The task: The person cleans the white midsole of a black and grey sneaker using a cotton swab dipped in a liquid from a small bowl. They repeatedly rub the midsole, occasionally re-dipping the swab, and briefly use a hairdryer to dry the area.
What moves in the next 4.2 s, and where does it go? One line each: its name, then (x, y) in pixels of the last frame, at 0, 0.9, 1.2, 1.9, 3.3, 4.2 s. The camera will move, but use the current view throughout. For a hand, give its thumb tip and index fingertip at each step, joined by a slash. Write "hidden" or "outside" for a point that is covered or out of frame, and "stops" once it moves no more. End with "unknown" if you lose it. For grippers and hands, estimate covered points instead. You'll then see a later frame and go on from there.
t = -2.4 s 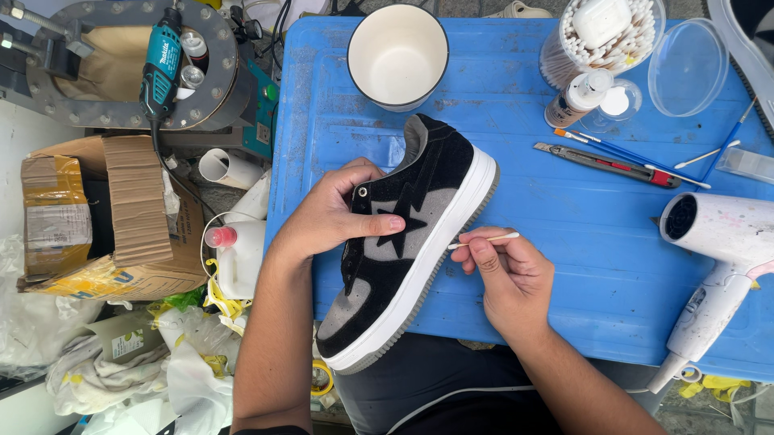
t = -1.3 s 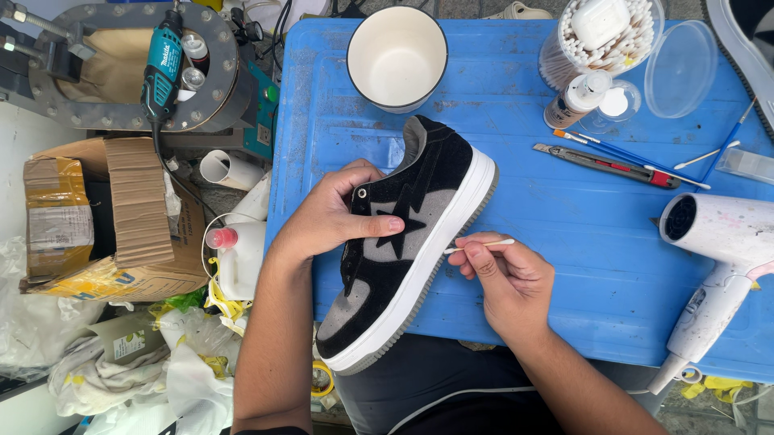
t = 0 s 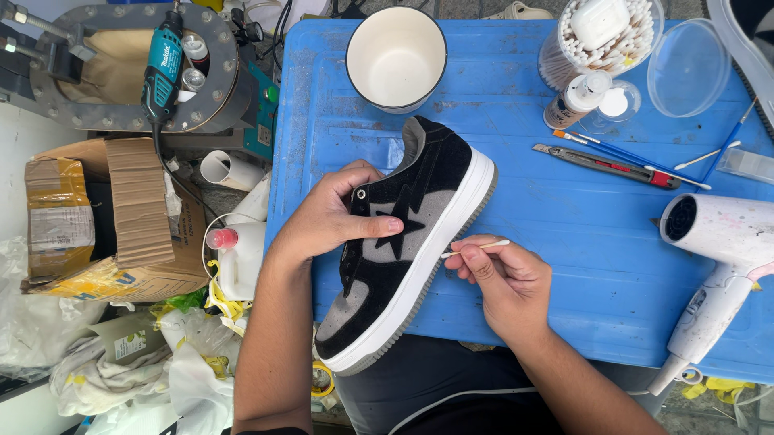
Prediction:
cotton swab: (475, 249) (472, 249) (476, 246) (477, 246) (519, 256) hidden
right hand: (470, 252)/(457, 247) (468, 252)/(455, 249) (472, 249)/(460, 247) (473, 251)/(461, 248) (512, 262)/(534, 221) outside

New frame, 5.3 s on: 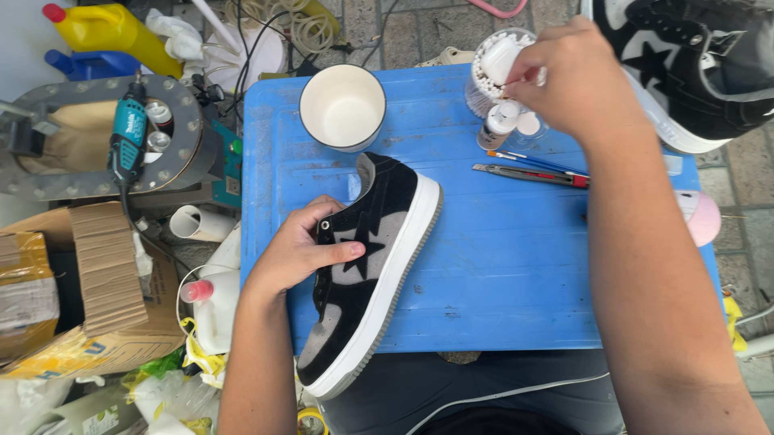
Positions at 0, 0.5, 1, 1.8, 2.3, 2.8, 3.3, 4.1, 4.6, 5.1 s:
cotton swab: hidden (385, 92) (383, 94) (380, 98) (438, 258) (426, 274) (423, 268) (419, 272) stops
left hand: (362, 250)/(352, 230) (357, 258)/(352, 227) (353, 260)/(344, 233) (349, 260)/(343, 231) (349, 254)/(343, 231) stops
right hand: (513, 92)/(518, 78) (396, 84)/(402, 84) (348, 102)/(354, 94) (384, 88)/(384, 63) (461, 252)/(447, 247) (427, 274)/(428, 265) (423, 266)/(425, 261) (420, 272)/(420, 267) stops

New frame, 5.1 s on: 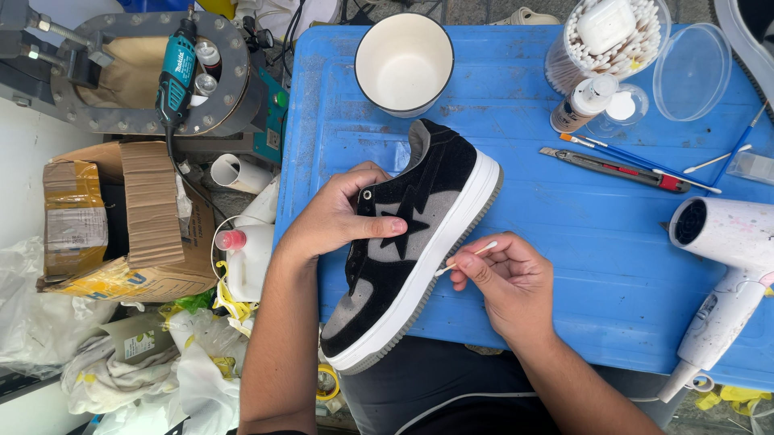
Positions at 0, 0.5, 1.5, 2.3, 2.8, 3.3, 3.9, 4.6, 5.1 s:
cotton swab: (466, 259) (465, 259) (464, 261) (464, 262) (462, 262) (460, 264) (461, 264) (478, 291) (467, 291)
right hand: (467, 257)/(468, 253) (466, 258)/(469, 255) (466, 260)/(470, 257) (466, 260)/(469, 256) (464, 260)/(464, 258) (461, 261)/(461, 259) (462, 261)/(465, 260) (478, 295)/(486, 290) (463, 294)/(481, 302)

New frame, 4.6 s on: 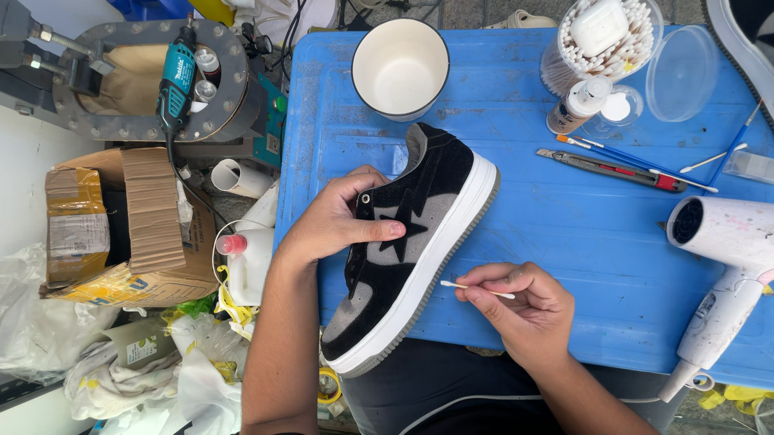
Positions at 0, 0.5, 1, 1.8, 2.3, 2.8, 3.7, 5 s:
black and grey sneaker with white midsole: (410, 249) (409, 251) (409, 249) (409, 250) (410, 250) (410, 250) (411, 236) (397, 268)
cotton swab: (478, 290) (467, 291) (464, 296) (462, 298) (462, 298) (463, 298) (530, 280) (503, 283)
left hand: (400, 234)/(396, 205) (399, 236)/(394, 204) (399, 234)/(395, 206) (399, 234)/(394, 206) (400, 234)/(394, 208) (400, 234)/(394, 208) (393, 236)/(380, 214) (407, 241)/(401, 224)
right hand: (478, 295)/(486, 289) (463, 294)/(481, 301) (459, 296)/(481, 305) (459, 297)/(480, 308) (458, 297)/(479, 308) (459, 298)/(481, 309) (527, 280)/(540, 273) (498, 285)/(512, 281)

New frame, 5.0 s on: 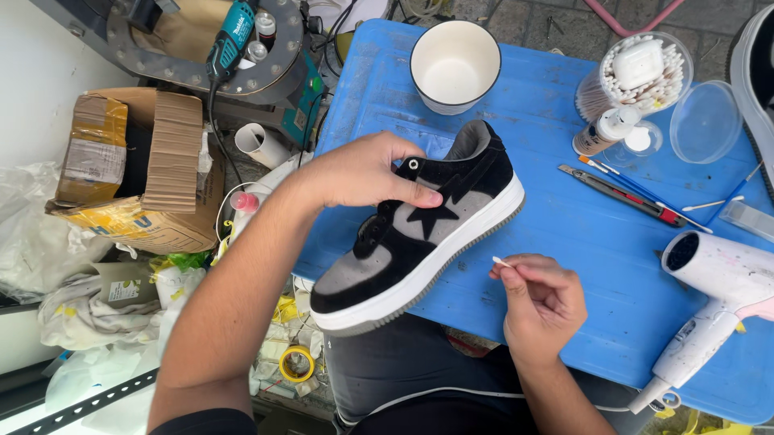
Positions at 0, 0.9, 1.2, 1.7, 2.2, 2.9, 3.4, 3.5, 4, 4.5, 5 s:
black and grey sneaker with white midsole: (421, 232) (455, 223) stops
cotton swab: (514, 268) (544, 246) (528, 242) (523, 242) (521, 241) (525, 238) (522, 238) (523, 237) (546, 235) (568, 286) hidden
left hand: (438, 206)/(432, 194) (461, 217)/(457, 166) (456, 207)/(480, 135) (458, 208)/(484, 150) (457, 208)/(484, 149) (457, 210)/(485, 149) (457, 211)/(484, 150) (457, 210)/(484, 150) (456, 209)/(483, 149) (451, 211)/(483, 146) (450, 204)/(482, 142)
right hand: (508, 270)/(523, 267) (535, 246)/(535, 235) (517, 239)/(521, 229) (512, 235)/(516, 226) (507, 235)/(513, 225) (513, 231)/(520, 224) (508, 232)/(515, 224) (508, 231)/(515, 223) (536, 233)/(541, 224) (685, 254)/(703, 246) (699, 285)/outside

